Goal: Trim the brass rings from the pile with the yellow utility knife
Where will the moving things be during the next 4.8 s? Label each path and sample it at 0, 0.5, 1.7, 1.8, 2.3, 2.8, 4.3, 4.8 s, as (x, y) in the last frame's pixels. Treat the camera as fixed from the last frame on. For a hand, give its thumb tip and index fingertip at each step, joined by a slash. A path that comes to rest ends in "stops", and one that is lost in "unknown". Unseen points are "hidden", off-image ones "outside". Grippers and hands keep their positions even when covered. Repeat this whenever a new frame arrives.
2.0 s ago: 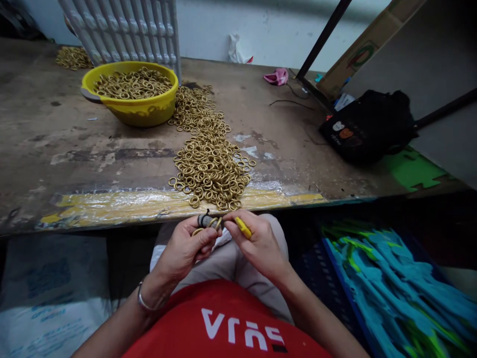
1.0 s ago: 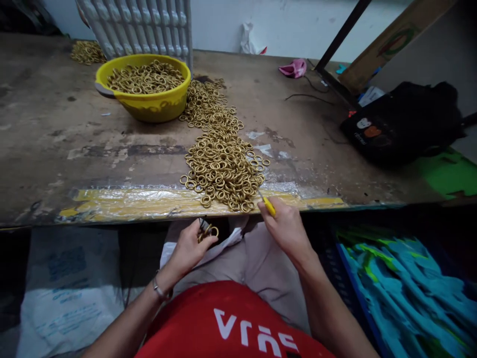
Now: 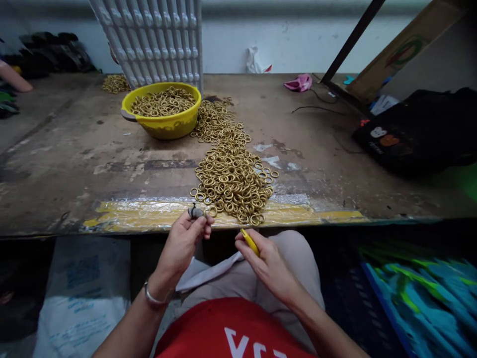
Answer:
yellow utility knife: (250, 242) (244, 251) (257, 234) (252, 237) (241, 244) (235, 254) (241, 246) (247, 239)
brass ring: (211, 212) (229, 241) hidden hidden hidden hidden hidden hidden
brass ring: (194, 193) (194, 193) (194, 193) (194, 193) (194, 193) (194, 193) (193, 194) (219, 238)
left hand: (207, 217)/(207, 218) (229, 245)/(230, 252) (212, 221)/(210, 221) (215, 219)/(212, 225) (213, 230)/(213, 233) (219, 246)/(216, 251) (192, 197)/(190, 203) (215, 239)/(217, 244)
right hand: (238, 242)/(237, 249) (242, 254)/(240, 255) (256, 236)/(254, 242) (253, 240)/(251, 245) (241, 247)/(241, 254) (244, 259)/(239, 260) (245, 249)/(243, 255) (231, 244)/(225, 238)

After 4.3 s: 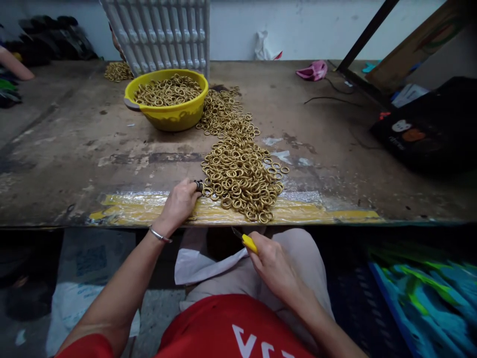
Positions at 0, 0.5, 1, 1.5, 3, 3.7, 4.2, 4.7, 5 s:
yellow utility knife: (249, 243) (258, 237) (267, 254) (251, 237) (239, 242) (242, 229) (219, 208) (237, 228) (237, 244)
bunch of brass rings: hidden hidden hidden (223, 256) (206, 243) (205, 262) (194, 255) (202, 243) (202, 249)
brass ring: (200, 188) (229, 236) (243, 254) (233, 254) hidden hidden hidden hidden hidden
left hand: (199, 191)/(196, 197) (225, 236)/(226, 241) (243, 260)/(239, 262) (231, 264)/(224, 273) (222, 238)/(221, 244) (217, 260)/(211, 268) (200, 236)/(208, 243) (219, 236)/(217, 235) (220, 241)/(219, 245)
right hand: (253, 246)/(251, 252) (241, 242)/(234, 235) (250, 254)/(241, 251) (267, 244)/(257, 244) (238, 243)/(239, 251) (247, 239)/(243, 238) (231, 209)/(227, 210) (217, 226)/(228, 232) (235, 244)/(236, 252)

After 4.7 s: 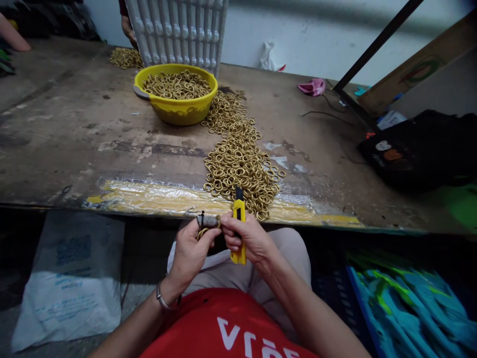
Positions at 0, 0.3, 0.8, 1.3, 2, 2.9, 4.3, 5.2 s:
yellow utility knife: (238, 221) (236, 237) (235, 230) (228, 214) (244, 225) (260, 222) stops
bunch of brass rings: (203, 234) (204, 238) (208, 248) (205, 242) (203, 241) (206, 254) (218, 241) (218, 238)
left hand: (220, 228)/(217, 227) (222, 232)/(220, 236) (220, 249)/(213, 256) (213, 227)/(217, 233) (221, 237)/(219, 239) (224, 252)/(217, 259) (231, 222)/(231, 224) (232, 221)/(231, 221)
right hand: (221, 217)/(229, 224) (234, 237)/(234, 244) (245, 236)/(239, 236) (241, 213)/(236, 214) (227, 222)/(231, 234) (266, 230)/(260, 231) (237, 220)/(237, 222) (241, 220)/(237, 219)

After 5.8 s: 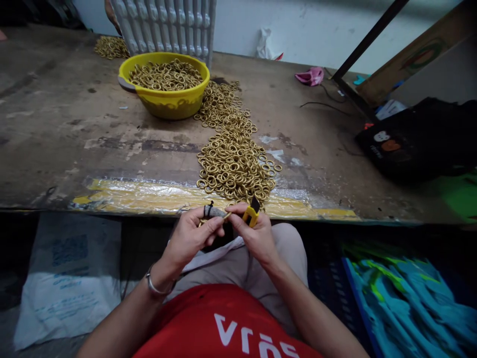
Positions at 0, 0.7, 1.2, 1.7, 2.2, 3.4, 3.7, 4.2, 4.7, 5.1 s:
yellow utility knife: (250, 216) (236, 228) (268, 208) (250, 231) (258, 232) (241, 216) (245, 228) (251, 227) (259, 233) (258, 236)
bunch of brass rings: (202, 225) (207, 229) (215, 237) (205, 250) (206, 240) (200, 243) (201, 249) (206, 250) (214, 256) (214, 257)
left hand: (222, 217)/(223, 225) (226, 224)/(223, 229) (220, 244)/(213, 247) (229, 255)/(226, 248) (227, 242)/(220, 240) (214, 247)/(207, 245) (215, 253)/(210, 247) (221, 248)/(222, 245) (228, 245)/(227, 242) (225, 237)/(229, 242)
right hand: (231, 215)/(226, 213) (245, 233)/(229, 219) (255, 210)/(255, 217) (230, 232)/(226, 227) (230, 233)/(231, 229) (251, 221)/(244, 224) (228, 229)/(224, 237) (226, 235)/(230, 239) (231, 239)/(231, 234) (231, 237)/(232, 236)

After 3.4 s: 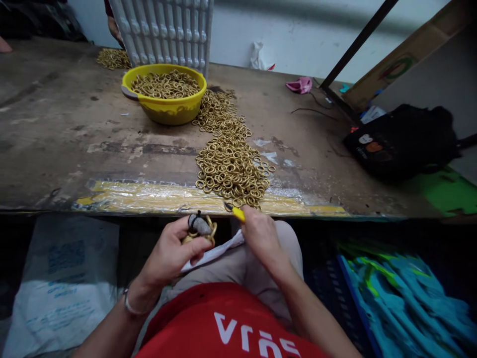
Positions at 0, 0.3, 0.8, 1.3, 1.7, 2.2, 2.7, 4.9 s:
yellow utility knife: (238, 214) (241, 221) (247, 220) (254, 225) (253, 228) (256, 231) (235, 238) (284, 233)
bunch of brass rings: (200, 236) (201, 241) (206, 242) (214, 248) (213, 249) (215, 245) (206, 237) hidden
brass ring: hidden (219, 236) (221, 240) (224, 232) (223, 233) (225, 230) (224, 225) hidden
left hand: (213, 239)/(207, 238) (214, 244)/(210, 240) (220, 239)/(221, 238) (226, 237)/(225, 236) (223, 229)/(227, 236) (228, 235)/(225, 237) (226, 238)/(220, 243) unknown
right hand: (247, 218)/(241, 221) (226, 222)/(223, 231) (224, 227)/(228, 232) (229, 231)/(229, 227) (229, 230)/(230, 229) (233, 229)/(231, 231) (243, 235)/(229, 225) (271, 228)/(265, 230)

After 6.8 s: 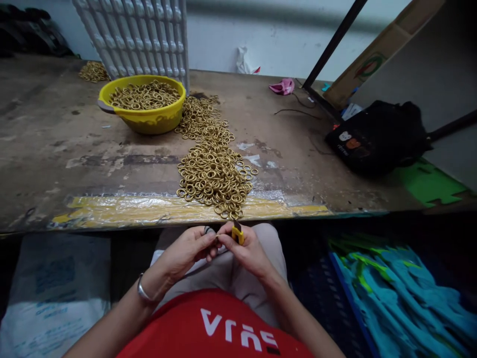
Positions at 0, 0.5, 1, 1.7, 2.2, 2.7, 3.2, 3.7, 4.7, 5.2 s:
yellow utility knife: (238, 235) (248, 237) (234, 240) (213, 216) (223, 214) (231, 238) (227, 242) (226, 228) (228, 237) (237, 230)
brass ring: (217, 238) (225, 239) (226, 242) (196, 232) hidden hidden hidden hidden hidden hidden
brass ring: hidden hidden hidden hidden (205, 224) (213, 229) (216, 232) hidden hidden hidden
brass ring: hidden hidden hidden hidden hidden hidden hidden hidden (212, 229) (210, 258)
left hand: (218, 233)/(216, 245) (226, 243)/(228, 247) (226, 246)/(225, 252) (197, 228)/(198, 234) (202, 223)/(202, 227) (212, 235)/(211, 236) (215, 236)/(213, 241) (195, 232)/(193, 240) (210, 233)/(209, 239) (209, 258)/(200, 267)
right hand: (219, 236)/(219, 243) (230, 237)/(227, 242) (244, 241)/(234, 239) (223, 214)/(219, 216) (206, 222)/(213, 229) (226, 235)/(223, 242) (236, 241)/(225, 240) (237, 229)/(226, 222) (219, 235)/(215, 239) (245, 237)/(236, 235)

